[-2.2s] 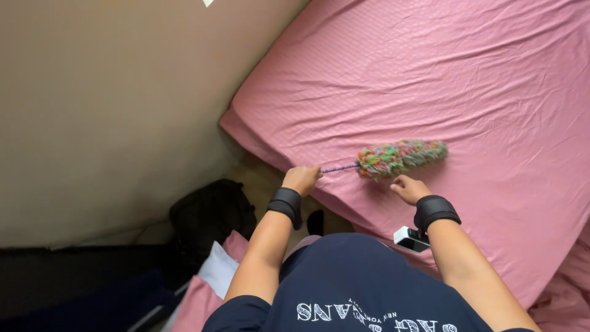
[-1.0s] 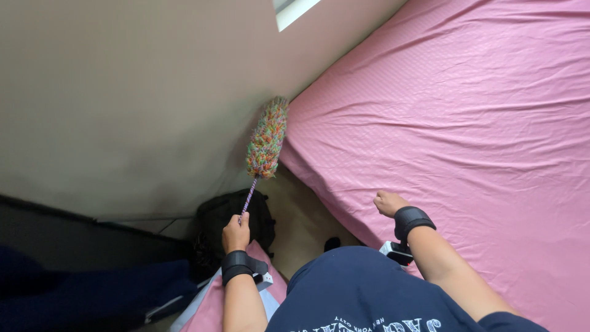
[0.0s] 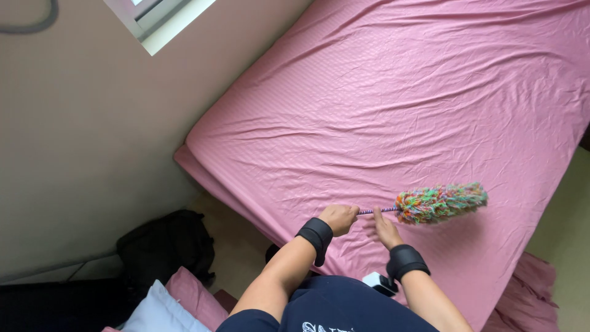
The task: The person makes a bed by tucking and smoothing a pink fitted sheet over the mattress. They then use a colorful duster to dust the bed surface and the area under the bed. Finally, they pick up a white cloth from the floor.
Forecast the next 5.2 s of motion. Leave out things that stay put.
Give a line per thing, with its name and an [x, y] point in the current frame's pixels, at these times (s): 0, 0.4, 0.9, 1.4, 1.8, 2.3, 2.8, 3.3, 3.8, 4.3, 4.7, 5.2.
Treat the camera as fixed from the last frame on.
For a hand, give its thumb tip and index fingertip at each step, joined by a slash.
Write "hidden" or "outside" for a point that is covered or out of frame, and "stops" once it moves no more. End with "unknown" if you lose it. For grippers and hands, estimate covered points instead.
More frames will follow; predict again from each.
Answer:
multicolored fluffy duster: [427, 206] [389, 143] [280, 199] [329, 138] [254, 127] [261, 127] [271, 132] [278, 120] [273, 110] [330, 102] [262, 123] [293, 119]
left hand: [355, 219]/[352, 215] [336, 235]/[340, 210] [307, 223]/[305, 212] [261, 205]/[261, 196] [229, 184]/[231, 174] [211, 182]/[211, 176] [237, 171]/[239, 165] [223, 179]/[223, 175] [231, 175]/[232, 170] stops
right hand: [376, 208]/[367, 223] [354, 201]/[358, 200] [345, 211]/[343, 204] [343, 187]/[350, 186] [289, 173]/[296, 171] [291, 163]/[298, 164] [314, 165]/[321, 166] [313, 154]/[317, 156] [318, 152]/[324, 151] [336, 149]/[340, 148] [300, 167]/[304, 158] [328, 161]/[336, 162]

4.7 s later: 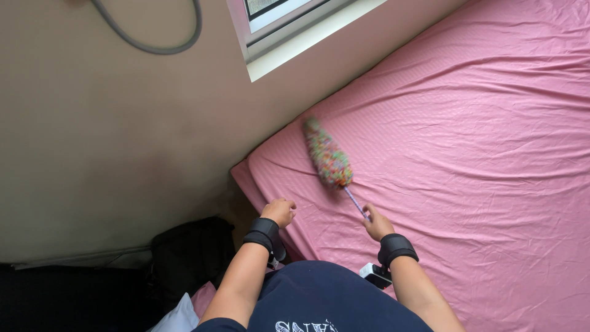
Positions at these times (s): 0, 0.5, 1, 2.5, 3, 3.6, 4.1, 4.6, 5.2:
multicolored fluffy duster: [332, 163] [364, 167] [306, 205] [351, 132] [393, 130] [353, 155] [373, 135] [310, 180] [331, 190]
left hand: [293, 213]/[294, 207] [293, 213]/[293, 208] [292, 215]/[292, 211] [307, 177]/[308, 174] [304, 161]/[307, 159] [307, 166]/[310, 165] [299, 168]/[302, 168] [301, 171]/[300, 171] [299, 188]/[300, 187]
right hand: [362, 218]/[366, 210] [393, 221]/[400, 222] [362, 229]/[374, 232] [376, 186]/[375, 196] [387, 179]/[383, 190] [370, 206]/[370, 215] [385, 188]/[387, 194] [352, 223]/[355, 225] [385, 231]/[389, 237]

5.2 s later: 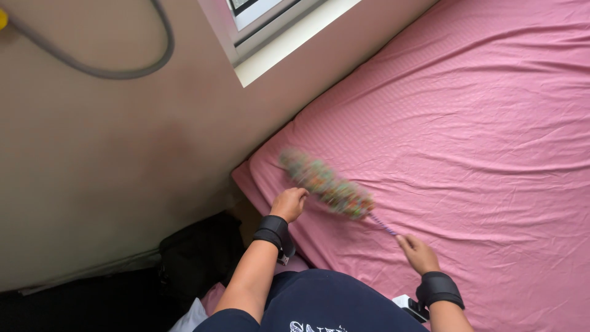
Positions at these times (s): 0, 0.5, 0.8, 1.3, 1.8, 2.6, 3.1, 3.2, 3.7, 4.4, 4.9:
multicolored fluffy duster: [338, 193] [392, 174] [334, 193] [342, 131] [368, 148] [360, 92] [363, 69] [386, 83] [394, 71] [391, 56] [372, 69]
left hand: [304, 197]/[305, 196] [289, 204]/[284, 201] [326, 204]/[313, 182] [364, 199]/[348, 195] [309, 175]/[308, 172] [316, 140]/[316, 133] [326, 120]/[325, 120] [338, 126]/[335, 127] [344, 115]/[344, 113] [349, 106]/[347, 104] [331, 121]/[332, 119]
right hand: [398, 238]/[402, 243] [420, 231]/[418, 244] [386, 235]/[390, 244] [351, 212]/[350, 216] [349, 178]/[363, 164] [340, 156]/[353, 144] [350, 173]/[362, 144] stops

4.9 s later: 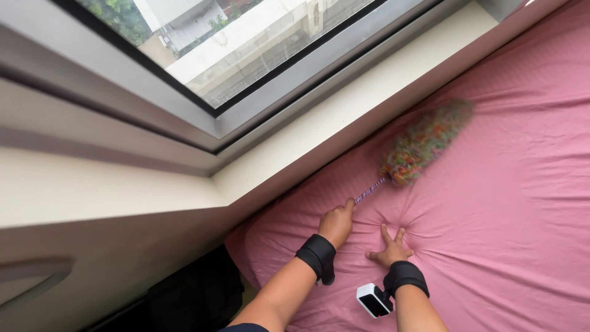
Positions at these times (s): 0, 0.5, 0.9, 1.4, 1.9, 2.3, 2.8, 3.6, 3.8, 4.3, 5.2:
multicolored fluffy duster: [416, 152] [383, 233] outside [328, 316] outside outside outside outside outside outside outside
left hand: [352, 212]/[353, 208] [304, 269]/[307, 264] outside outside outside outside outside outside outside outside outside
right hand: [365, 256]/[385, 224] [375, 283]/[379, 258] outside/[387, 319] outside outside outside outside outside outside outside outside

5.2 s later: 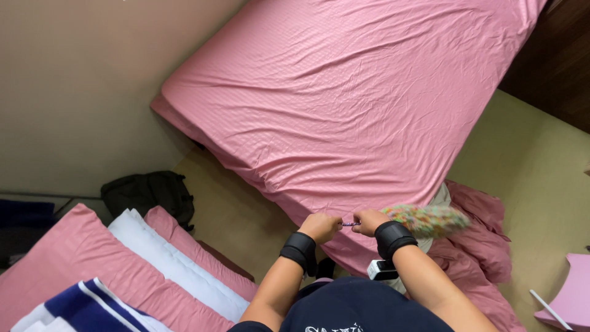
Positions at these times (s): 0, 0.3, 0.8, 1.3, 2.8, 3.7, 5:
multicolored fluffy duster: [410, 221] [386, 172] [438, 197] [466, 219] [438, 173] [541, 83] [572, 40]
left hand: [340, 226]/[337, 225] [336, 214]/[331, 213] [391, 238]/[385, 238] [424, 255]/[418, 254] [403, 212]/[400, 214] [508, 128]/[499, 130] [525, 68]/[521, 71]
right hand: [355, 229]/[358, 223] [355, 215]/[350, 192] [407, 234]/[395, 213] [431, 249]/[418, 235] [411, 208]/[400, 196] [508, 135]/[498, 113] [562, 70]/[548, 61]

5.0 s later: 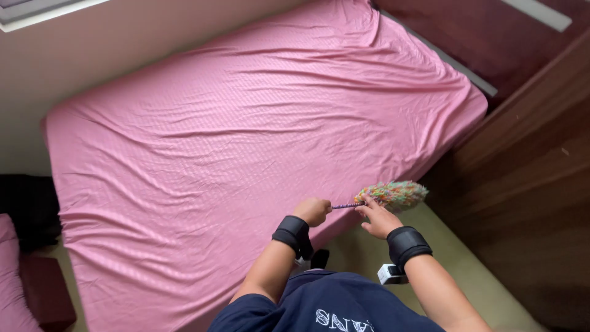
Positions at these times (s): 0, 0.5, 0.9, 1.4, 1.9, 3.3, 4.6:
multicolored fluffy duster: [381, 198] [359, 165] [272, 147] [359, 143] [379, 157] [330, 113] [355, 104]
left hand: [326, 211]/[327, 211] [313, 187]/[310, 188] [274, 197]/[270, 201] [327, 186]/[324, 185] [344, 190]/[340, 189] [308, 150]/[304, 155] [326, 140]/[321, 142]
right hand: [364, 227]/[357, 211] [357, 186]/[346, 171] [342, 172]/[332, 160] [363, 158]/[353, 144] [376, 153]/[365, 138] [389, 169]/[387, 155] [385, 155]/[383, 136]

